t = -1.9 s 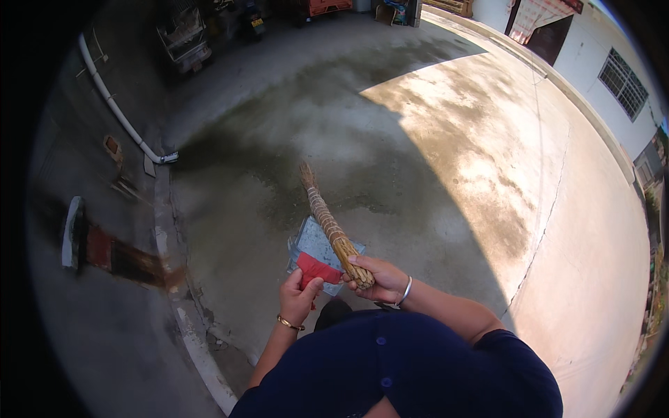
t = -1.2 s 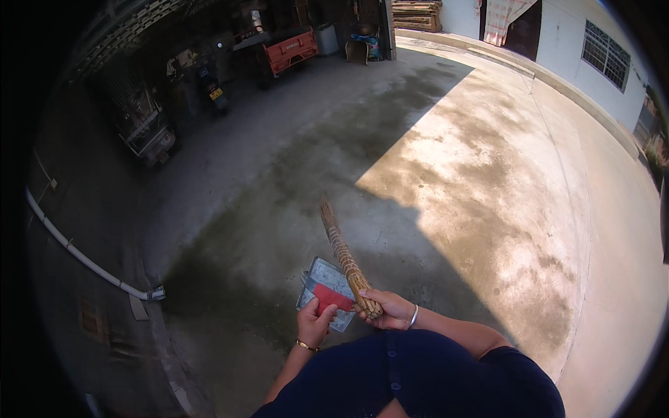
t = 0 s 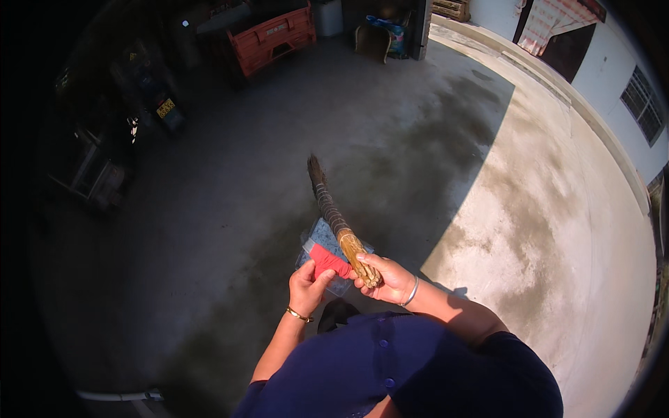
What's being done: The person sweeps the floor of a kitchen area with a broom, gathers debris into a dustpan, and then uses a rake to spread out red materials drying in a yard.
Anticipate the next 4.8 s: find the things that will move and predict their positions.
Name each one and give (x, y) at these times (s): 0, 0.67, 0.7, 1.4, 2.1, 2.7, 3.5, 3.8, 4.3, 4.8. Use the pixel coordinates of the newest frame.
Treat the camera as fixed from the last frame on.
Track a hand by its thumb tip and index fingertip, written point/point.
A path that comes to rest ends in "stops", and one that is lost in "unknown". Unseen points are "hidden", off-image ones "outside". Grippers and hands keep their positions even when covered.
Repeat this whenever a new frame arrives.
straw broom: (334, 219) (348, 66) (347, 63) (349, 19) (340, 7) (336, 6) outside outside outside (376, 1)
metal dustpan with red handle: (328, 257) (338, 81) (338, 77) (341, 38) (337, 21) (333, 16) (341, 14) (345, 15) stops
left hand: (332, 272)/(329, 273) (343, 77)/(341, 79) (343, 72)/(340, 74) (343, 26)/(339, 29) (332, 14)/(332, 13) (329, 12)/(331, 11) (340, 11)/(341, 10) (343, 12)/(344, 11) (362, 3)/(363, 5) (380, 10)/(380, 12)
right hand: (362, 257)/(356, 266) (356, 69)/(352, 75) (355, 63)/(351, 69) (350, 17)/(350, 21) (345, 4)/(345, 7) (340, 2)/(340, 4) outside/(351, 0) outside outside (388, 1)/outside

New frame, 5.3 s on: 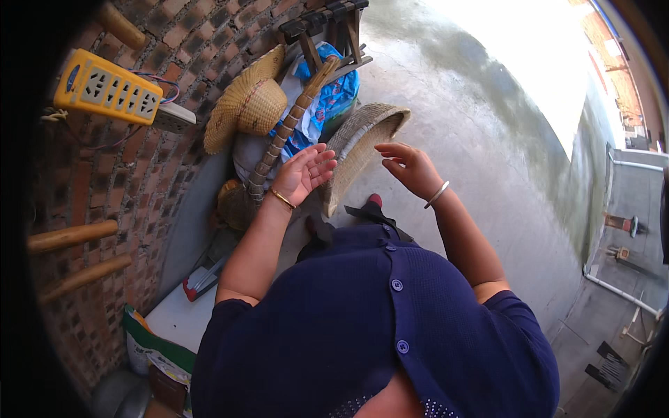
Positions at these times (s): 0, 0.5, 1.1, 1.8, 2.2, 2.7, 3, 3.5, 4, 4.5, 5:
left hand: (314, 151)/(325, 147) (458, 88)/(468, 88) (566, 79)/(566, 82) (613, 89)/(603, 76) (605, 79)/(594, 62) (607, 76)/(601, 70) (599, 55)/(591, 46) (600, 53)/(599, 51) (591, 37)/(588, 33) (596, 40)/(596, 38) (593, 32)/(591, 30)
right hand: (387, 162)/(379, 147) (587, 218)/(580, 193) (617, 204)/(612, 190) (632, 169)/(629, 174) (625, 136)/(624, 140) (620, 112)/(618, 116) (616, 82)/(614, 83) (611, 79)/(610, 81) (605, 53)/(604, 53) (605, 56)/(605, 58) (603, 48)/(603, 49)

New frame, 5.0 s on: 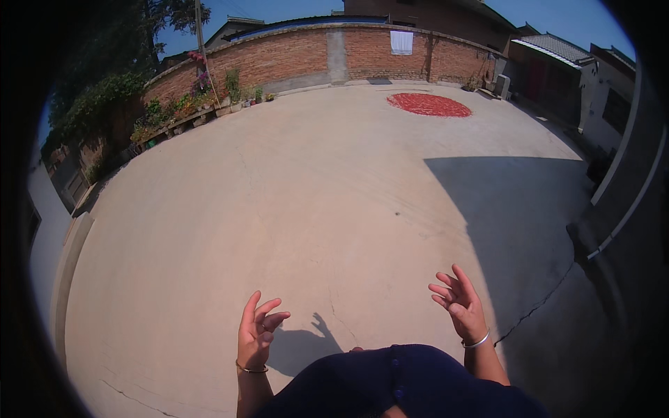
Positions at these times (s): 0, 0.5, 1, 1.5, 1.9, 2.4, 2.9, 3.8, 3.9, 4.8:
left hand: (274, 331)/(260, 289) (377, 141)/(378, 127) (349, 99)/(344, 96) (358, 80)/(357, 78) (349, 70)/(346, 71) (359, 66)/(358, 65) (354, 60)/(352, 60) (360, 55)/(359, 56) (362, 54)/(363, 54) (377, 55)/(380, 56)
right hand: (456, 305)/(458, 263) (445, 149)/(451, 147) (395, 94)/(395, 95) (390, 78)/(392, 79) (377, 68)/(377, 69) (380, 65)/(381, 66) (373, 58)/(374, 59) (374, 54)/(375, 56) (375, 54)/(376, 56) (381, 56)/(383, 58)

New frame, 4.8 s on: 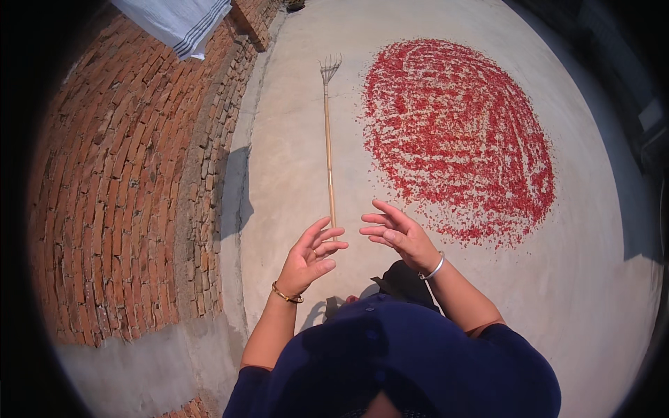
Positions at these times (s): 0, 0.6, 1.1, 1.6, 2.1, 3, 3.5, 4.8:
bamboo-handled rake: (328, 146) (328, 146) (320, 163) (330, 136) (329, 132) (380, 167) (393, 98) (506, 263)
left hand: (334, 260)/(327, 218) (320, 193)/(321, 192) (321, 192)/(321, 194) (336, 170)/(338, 173) (331, 174)/(331, 177) (388, 229)/(385, 232) (400, 112)/(394, 109) (517, 328)/(520, 324)
right hand: (385, 229)/(376, 202) (318, 197)/(327, 198) (319, 201)/(329, 200) (329, 178)/(336, 175) (314, 195)/(317, 198) (377, 250)/(375, 258) (391, 116)/(390, 119) (529, 357)/(529, 353)

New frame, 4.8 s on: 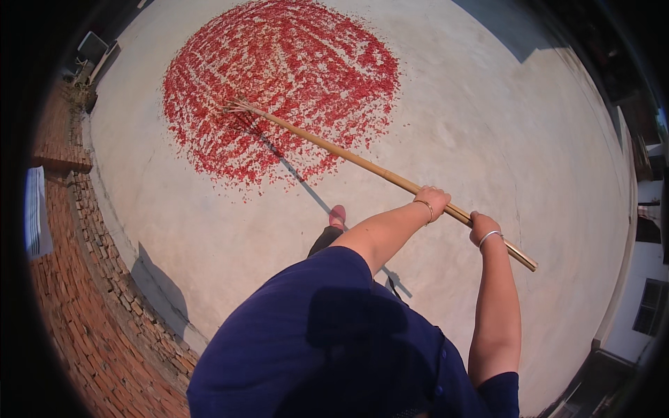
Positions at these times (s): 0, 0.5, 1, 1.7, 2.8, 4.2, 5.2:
bamboo-handled rake: (366, 164) (302, 118) (452, 204) (432, 154) (540, 215) (541, 113) (450, 8)
left hand: (438, 209)/(438, 203) (352, 150)/(353, 147) (512, 239)/(512, 238) (471, 185)/(471, 186) (575, 252)/(575, 252) (570, 138)/(568, 135) (453, 21)/(452, 21)
right hand: (476, 227)/(473, 222) (389, 163)/(384, 157) (544, 253)/(541, 250) (509, 202)/(508, 200) (598, 272)/(598, 270) (598, 150)/(596, 148) (498, 31)/(496, 30)

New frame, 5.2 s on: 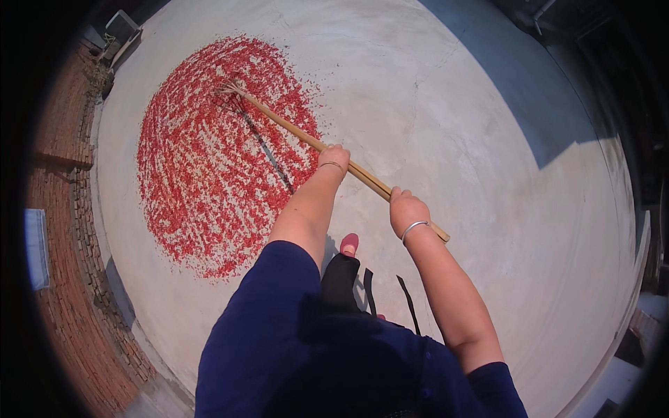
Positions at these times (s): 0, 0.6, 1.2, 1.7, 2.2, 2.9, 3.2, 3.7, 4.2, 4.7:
bamboo-handled rake: (322, 147) (410, 259) (452, 355) (445, 308) (455, 217) (438, 75) (406, 37) outside outside outside
left hand: (343, 161)/(346, 158) (438, 279)/(440, 277) (490, 388)/(492, 382) (472, 316)/(471, 308) (452, 219)/(450, 213) (430, 88)/(425, 88) (404, 45)/(402, 46) outside/(363, 1) outside outside
right hand: (403, 207)/(404, 201) (490, 342)/(492, 334) (543, 409)/(541, 406) (502, 348)/(505, 337) (534, 200)/(532, 202) (485, 28)/(483, 29) outside outside outside outside

